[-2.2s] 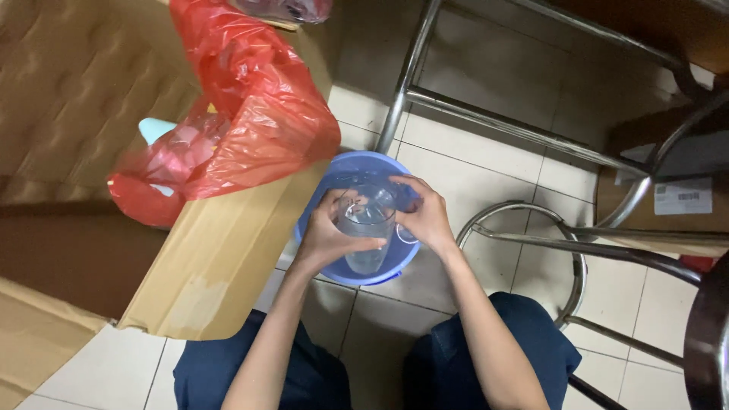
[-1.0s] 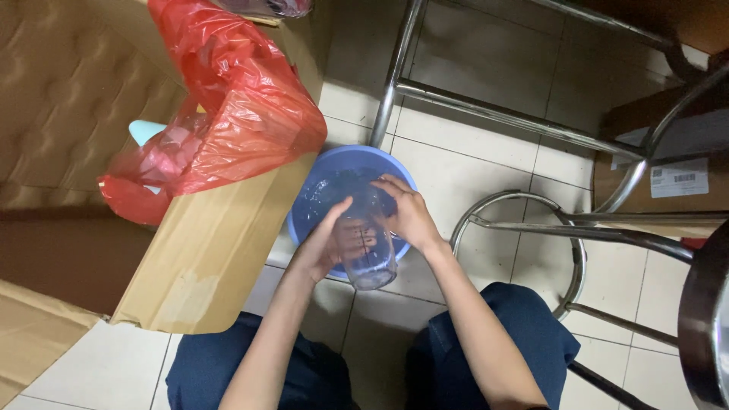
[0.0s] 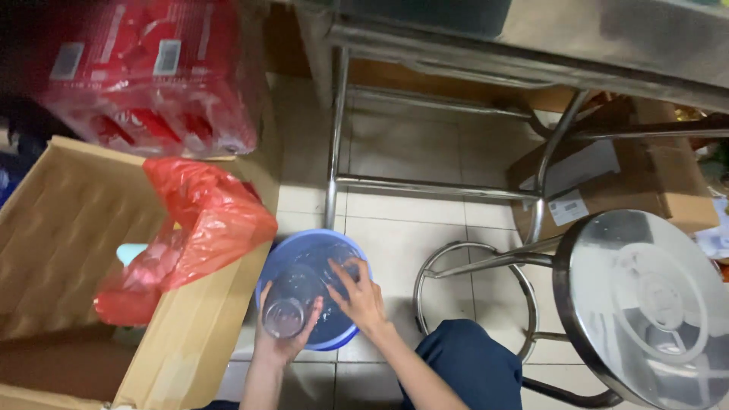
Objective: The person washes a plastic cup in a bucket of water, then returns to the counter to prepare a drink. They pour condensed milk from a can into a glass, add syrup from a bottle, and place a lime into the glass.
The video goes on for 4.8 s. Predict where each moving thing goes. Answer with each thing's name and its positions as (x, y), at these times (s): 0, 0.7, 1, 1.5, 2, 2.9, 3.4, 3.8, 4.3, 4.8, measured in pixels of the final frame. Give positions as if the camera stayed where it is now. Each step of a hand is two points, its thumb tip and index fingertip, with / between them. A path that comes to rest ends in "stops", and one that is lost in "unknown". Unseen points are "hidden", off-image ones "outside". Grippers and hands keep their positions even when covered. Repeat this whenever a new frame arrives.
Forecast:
tall clear glass: (290, 303) (284, 309) (280, 313) (301, 304) (350, 324) hidden outside outside outside outside
small clear cup: (337, 266) (334, 274) (335, 271) (339, 268) (376, 247) outside outside outside outside outside
left hand: (270, 281)/(313, 292) (264, 301)/(313, 308) (260, 298)/(314, 305) (279, 287)/(307, 290) (339, 306)/(344, 290) unknown
right hand: (329, 285)/(330, 261) (331, 289)/(325, 259) (334, 285)/(326, 257) (343, 287)/(327, 258) (390, 239)/(384, 233) unknown

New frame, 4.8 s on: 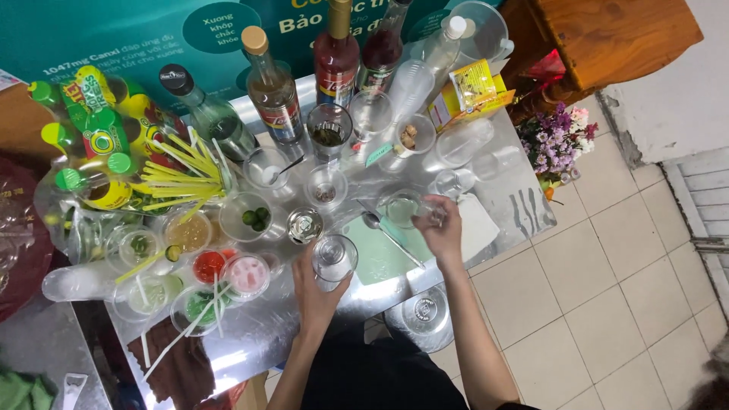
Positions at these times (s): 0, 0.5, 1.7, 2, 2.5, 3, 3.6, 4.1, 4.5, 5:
yellow and red condensed milk can: (303, 225) (303, 225) (303, 225) (303, 225) (303, 225) (303, 225) (300, 219) (284, 234) (313, 234) (321, 255)
left hand: (350, 276)/(313, 238) (333, 303)/(327, 302) (498, 384)/(520, 362) (511, 385)/(547, 356) (501, 400)/(490, 366) (347, 339)/(328, 317) (323, 311)/(307, 285) (293, 316)/(285, 302) (313, 271)/(281, 264) (341, 261)/(318, 258)
right hand: (412, 218)/(424, 195) (400, 221)/(402, 201) (536, 336)/(533, 352) (520, 357)/(542, 318) (528, 336)/(531, 308) (387, 251)/(381, 225) (293, 248)/(304, 215) (300, 265)/(277, 219) (348, 260)/(312, 251) (351, 266)/(345, 267)

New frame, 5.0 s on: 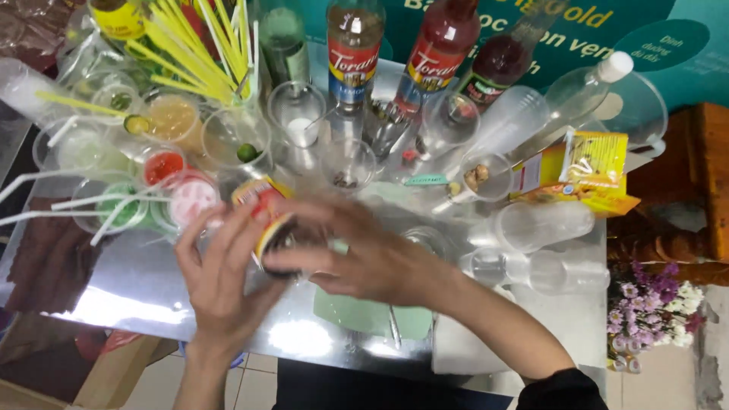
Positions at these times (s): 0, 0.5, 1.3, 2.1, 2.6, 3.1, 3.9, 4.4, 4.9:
tall clear glass: (299, 258) (299, 258) (296, 271) (376, 319) (345, 286) (348, 246) (354, 256) hidden hidden
yellow and red condensed milk can: (271, 223) (270, 223) (285, 241) (409, 314) (360, 301) (357, 231) (357, 243) (360, 250) (358, 244)
left hand: (291, 252)/(258, 218) (275, 232)/(285, 244) (305, 300)/(249, 232) (401, 365)/(364, 298) (366, 313)/(327, 255) (368, 269)/(332, 208) (357, 282)/(343, 193) (367, 289)/(355, 210) (366, 286)/(353, 217)
right hand: (301, 268)/(279, 251) (301, 239)/(294, 169) (290, 245)/(300, 199) (427, 337)/(434, 275) (389, 311)/(402, 237) (355, 253)/(377, 178) (380, 256)/(385, 200) (376, 262)/(378, 211) (374, 258)/(373, 204)

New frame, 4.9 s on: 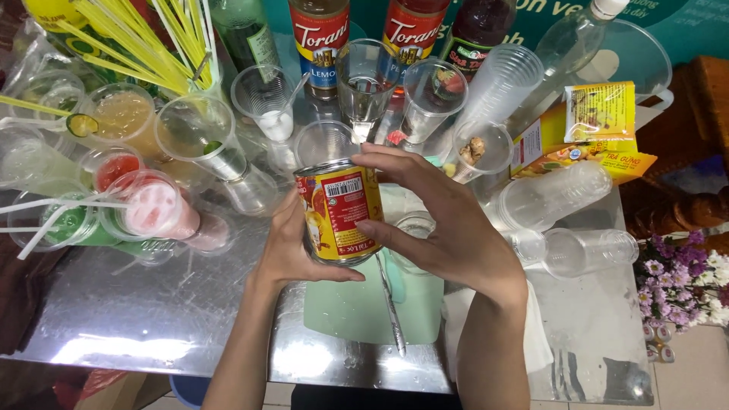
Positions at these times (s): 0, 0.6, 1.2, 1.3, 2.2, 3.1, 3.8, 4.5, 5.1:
yellow and red condensed milk can: (341, 212) (342, 211) (342, 210) (343, 210) (342, 210) (343, 207) (349, 190) stops
left hand: (362, 278)/(338, 197) (364, 276)/(337, 193) (363, 276)/(337, 194) (363, 275)/(337, 194) (363, 276)/(337, 197) (369, 271)/(336, 190) (366, 258)/(329, 179) (367, 255)/(330, 183) (367, 255)/(328, 186)
right hand: (362, 226)/(354, 160) (364, 223)/(355, 158) (366, 224)/(359, 157) (365, 224)/(361, 156) (364, 227)/(365, 172) (370, 223)/(373, 175) (375, 208)/(382, 144) (375, 208)/(380, 149) (374, 210)/(380, 152)

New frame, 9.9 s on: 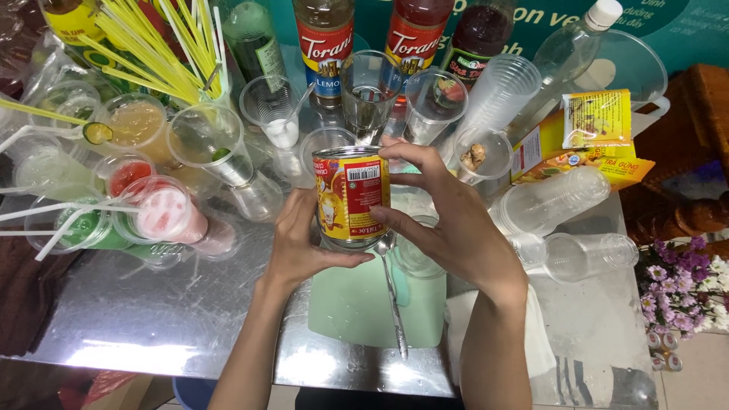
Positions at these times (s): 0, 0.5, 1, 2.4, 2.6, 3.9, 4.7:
yellow and red condensed milk can: (351, 196) (351, 196) (351, 196) (352, 196) (352, 196) (351, 196) (370, 233)
left hand: (369, 258)/(332, 191) (370, 257)/(333, 191) (369, 257)/(332, 192) (369, 258)/(332, 191) (369, 257)/(333, 191) (370, 261)/(331, 185) (372, 266)/(342, 217)
right hand: (376, 214)/(381, 156) (376, 213)/(383, 156) (377, 214)/(382, 156) (377, 213)/(382, 155) (377, 212)/(381, 155) (377, 215)/(384, 155) (398, 262)/(393, 195)

